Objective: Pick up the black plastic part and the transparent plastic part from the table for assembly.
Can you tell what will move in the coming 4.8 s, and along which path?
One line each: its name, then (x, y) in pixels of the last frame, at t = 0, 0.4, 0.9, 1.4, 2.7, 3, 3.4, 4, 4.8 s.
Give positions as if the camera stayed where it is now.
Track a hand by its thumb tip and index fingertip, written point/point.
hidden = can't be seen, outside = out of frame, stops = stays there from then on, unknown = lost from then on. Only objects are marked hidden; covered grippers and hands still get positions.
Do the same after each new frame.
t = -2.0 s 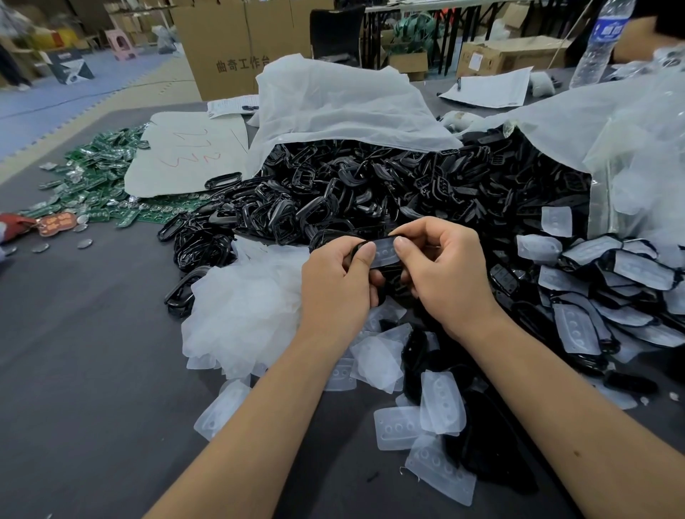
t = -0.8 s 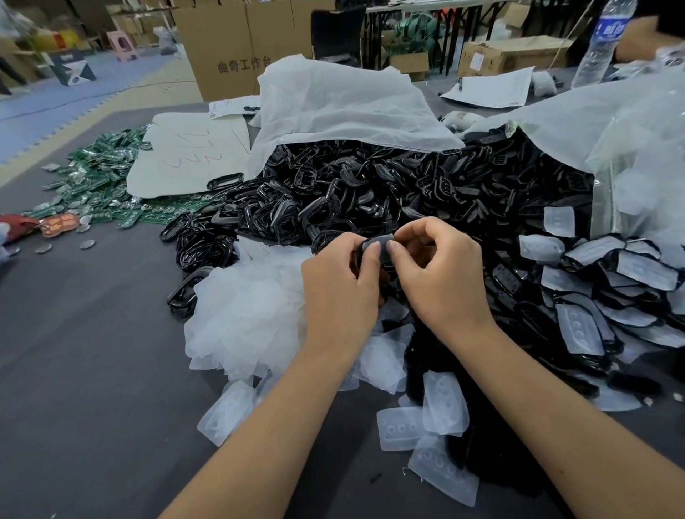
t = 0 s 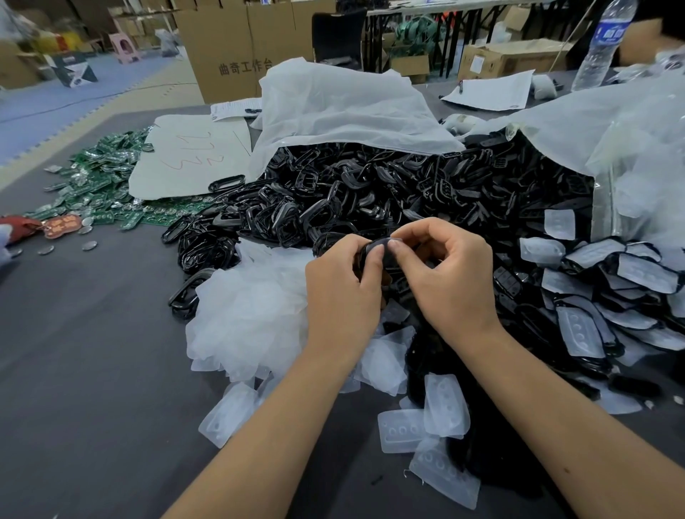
black key fob shell with translucent insert: (377, 251) (379, 250) (384, 248) (387, 251) (373, 230) (372, 236) (375, 238) (379, 236) (385, 247)
left hand: (375, 241)/(381, 261) (375, 242)/(383, 261) (369, 243)/(385, 251) (373, 243)/(387, 255) (366, 238)/(372, 246) (363, 238)/(374, 241) (366, 240)/(378, 242) (346, 224)/(375, 236) (379, 247)/(377, 244)
right hand: (394, 241)/(395, 240) (394, 237)/(402, 241) (396, 237)/(404, 237) (398, 243)/(400, 246) (386, 246)/(387, 255) (394, 251)/(387, 237) (398, 256)/(391, 236) (396, 245)/(395, 240) (391, 242)/(398, 247)

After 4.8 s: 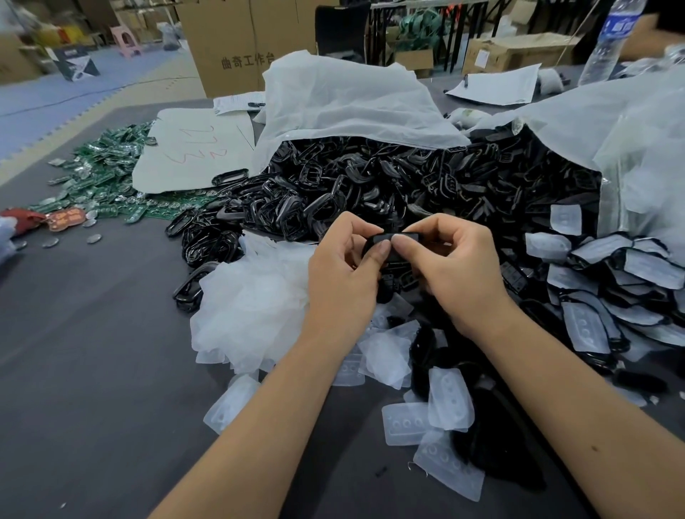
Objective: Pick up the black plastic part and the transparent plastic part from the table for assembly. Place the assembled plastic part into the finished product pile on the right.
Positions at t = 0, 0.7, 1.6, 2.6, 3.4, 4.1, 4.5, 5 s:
black key fob shell with translucent insert: (390, 241) (385, 245) (425, 231) hidden hidden hidden hidden hidden
black plastic key fob shell: hidden hidden hidden hidden (417, 233) (463, 227) (457, 221) (440, 221)
left hand: (383, 241)/(381, 238) (373, 240)/(373, 235) (415, 232)/(412, 225) (516, 224)/(513, 238) (354, 264)/(370, 241) (383, 266)/(398, 244) (433, 292)/(400, 283) (431, 294)/(422, 274)
right hand: (396, 236)/(402, 241) (399, 237)/(396, 235) (433, 226)/(451, 228) (550, 197)/(561, 207) (422, 237)/(417, 225) (462, 216)/(450, 217) (456, 224)/(446, 201) (437, 226)/(444, 215)

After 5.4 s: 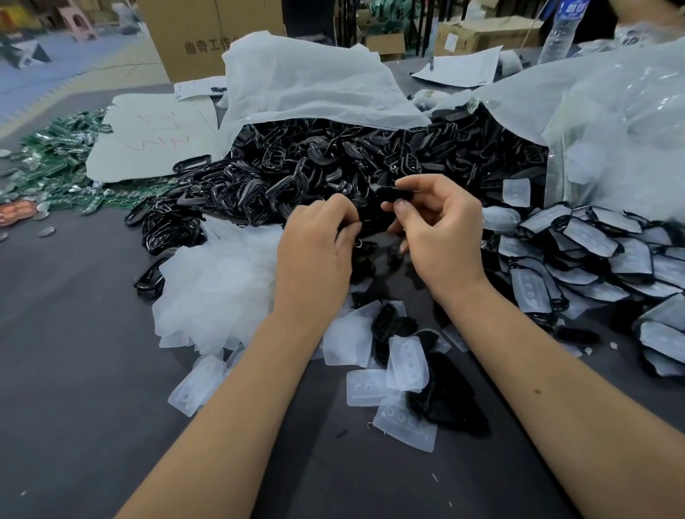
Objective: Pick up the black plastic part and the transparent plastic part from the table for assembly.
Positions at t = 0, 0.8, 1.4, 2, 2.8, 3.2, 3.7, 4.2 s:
black plastic key fob shell: (392, 194) (392, 203) (386, 199) (361, 214) (361, 215) (358, 220) (351, 226) (345, 226)
small black plastic button piece: (354, 222) (336, 214) (340, 221) (353, 218) hidden hidden hidden hidden
left hand: (350, 226)/(351, 229) (330, 224)/(335, 208) (324, 222)/(331, 217) (344, 226)/(342, 220) (345, 228)/(342, 221) (350, 228)/(341, 224) (349, 231)/(343, 218) (343, 228)/(338, 212)
right hand: (401, 204)/(399, 187) (391, 205)/(395, 210) (398, 190)/(398, 190) (377, 210)/(384, 212) (374, 217)/(372, 212) (364, 223)/(365, 221) (369, 229)/(367, 219) (374, 304)/(388, 296)

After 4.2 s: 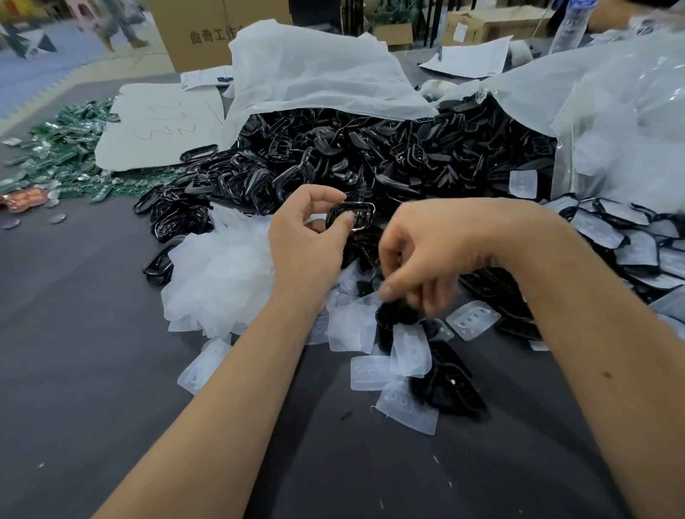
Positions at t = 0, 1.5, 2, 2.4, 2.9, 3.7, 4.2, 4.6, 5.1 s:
translucent plastic button pad: hidden (368, 203) (391, 207) (367, 206) (364, 201) (360, 215) stops
left hand: (348, 218)/(344, 201) (342, 214)/(339, 202) (342, 218)/(339, 202) (341, 215)/(338, 200) (346, 213)/(346, 198) (331, 223)/(352, 194) (341, 223)/(355, 195) (345, 222)/(357, 196) (348, 221)/(358, 198)
right hand: (378, 292)/(393, 285) (372, 208)/(395, 207) (386, 213)/(411, 210) (373, 206)/(376, 189) (374, 198)/(378, 201) (371, 202)/(383, 206) (368, 205)/(379, 211) (370, 204)/(381, 210) (370, 199)/(381, 209)

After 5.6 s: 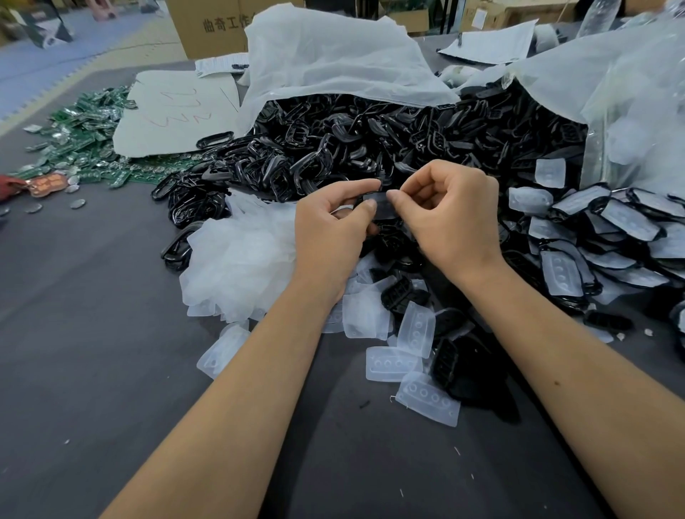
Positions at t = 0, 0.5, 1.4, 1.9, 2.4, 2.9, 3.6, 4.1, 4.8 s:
right hand: (390, 188)/(403, 197) (424, 165)/(411, 194) (394, 202)/(395, 199) (388, 197)/(391, 198) (390, 199)/(399, 193) (395, 197)/(384, 198) (387, 198)/(385, 190) (403, 187)/(378, 191) (394, 198)/(387, 193)

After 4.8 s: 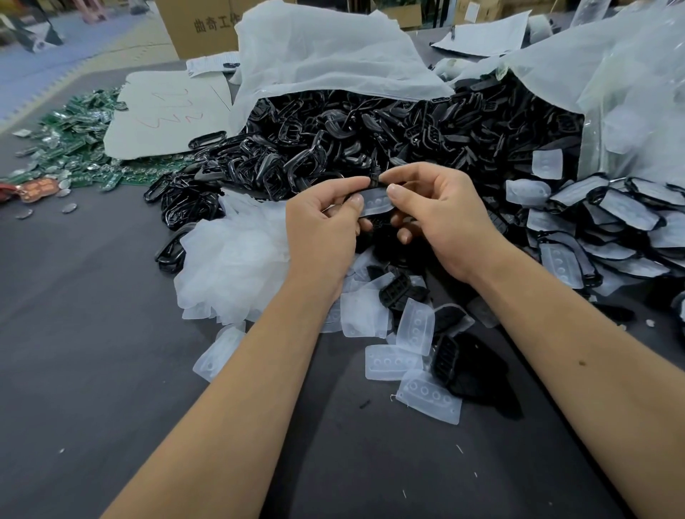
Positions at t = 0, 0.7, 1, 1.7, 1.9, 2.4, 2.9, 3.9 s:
black plastic key fob shell: (374, 201) (371, 199) (371, 191) (371, 189) (372, 190) (378, 184) (376, 188) (379, 200)
left hand: (354, 203)/(367, 183) (356, 204)/(361, 185) (349, 177)/(361, 183) (357, 185)/(364, 178) (360, 187)/(363, 177) (372, 187)/(374, 186) (359, 189)/(364, 197) (356, 197)/(360, 207)
right hand: (390, 193)/(383, 188) (380, 213)/(374, 187) (381, 199)/(383, 208) (394, 200)/(385, 180) (394, 206)/(379, 186) (391, 197)/(394, 161) (411, 186)/(386, 178) (375, 204)/(373, 188)

